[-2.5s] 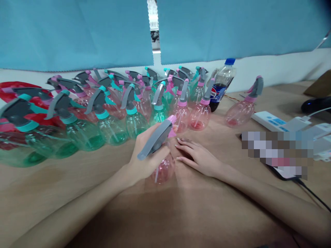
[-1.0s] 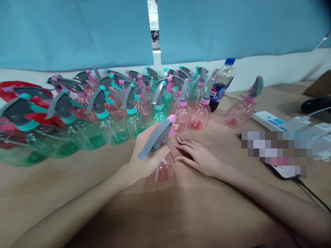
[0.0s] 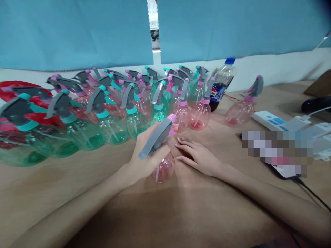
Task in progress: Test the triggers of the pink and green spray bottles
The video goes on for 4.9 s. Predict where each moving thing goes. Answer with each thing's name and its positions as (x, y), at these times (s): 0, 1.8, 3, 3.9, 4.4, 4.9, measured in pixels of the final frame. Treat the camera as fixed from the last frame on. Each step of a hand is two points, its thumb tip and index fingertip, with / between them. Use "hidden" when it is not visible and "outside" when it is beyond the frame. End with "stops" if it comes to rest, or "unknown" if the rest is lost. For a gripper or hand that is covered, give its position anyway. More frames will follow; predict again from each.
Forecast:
left hand: (165, 146)/(169, 141) (166, 144)/(166, 144) (167, 149)/(173, 130) (167, 146)/(170, 137) unknown

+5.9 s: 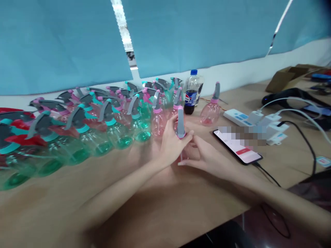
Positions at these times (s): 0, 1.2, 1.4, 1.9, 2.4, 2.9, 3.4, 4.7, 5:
pink spray bottle with grey head: (182, 139) (194, 111) stops
pink spray bottle with grey head: (213, 107) (213, 107) (213, 107) (213, 107) (211, 106) (220, 108) (198, 135) (118, 168) (115, 169)
left hand: (191, 132)/(182, 117) (180, 145)/(180, 139) (180, 145)/(180, 140) (181, 143)/(181, 139) (185, 142)/(186, 138) (186, 142)/(186, 139) (182, 138)/(177, 123) (124, 160)/(127, 154) (123, 161)/(126, 157)
right hand: (180, 163)/(180, 139) (190, 117)/(194, 108) (189, 116)/(193, 106) (213, 109)/(215, 108) (203, 110)/(210, 102) (210, 111)/(219, 104) (187, 143)/(190, 127) (153, 175)/(150, 157) (156, 164)/(152, 152)

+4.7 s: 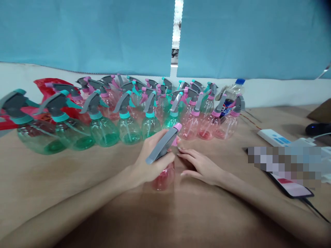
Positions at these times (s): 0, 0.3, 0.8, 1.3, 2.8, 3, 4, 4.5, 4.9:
pink spray bottle with grey head: (163, 160) (162, 157) (167, 152) (167, 152) (170, 152) stops
left hand: (170, 153)/(175, 147) (171, 154)/(176, 151) (171, 152)/(178, 141) (170, 153)/(179, 138) (172, 152)/(181, 139) (171, 150)/(178, 138) (170, 150)/(175, 144) (172, 149)/(177, 138) (171, 149)/(174, 139)
right hand: (181, 175)/(177, 156) (184, 164)/(179, 151) (185, 161)/(180, 151) (187, 159)/(181, 150) stops

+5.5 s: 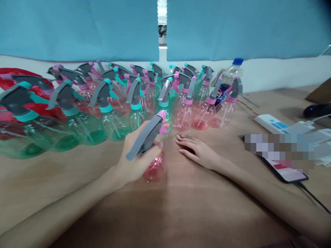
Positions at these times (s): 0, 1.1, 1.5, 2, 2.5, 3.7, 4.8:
left hand: (158, 145)/(164, 131) (157, 146)/(163, 133) (157, 143)/(162, 135) (157, 145)/(156, 142) (157, 145)/(164, 134) (158, 146)/(160, 136) (158, 146)/(160, 140)

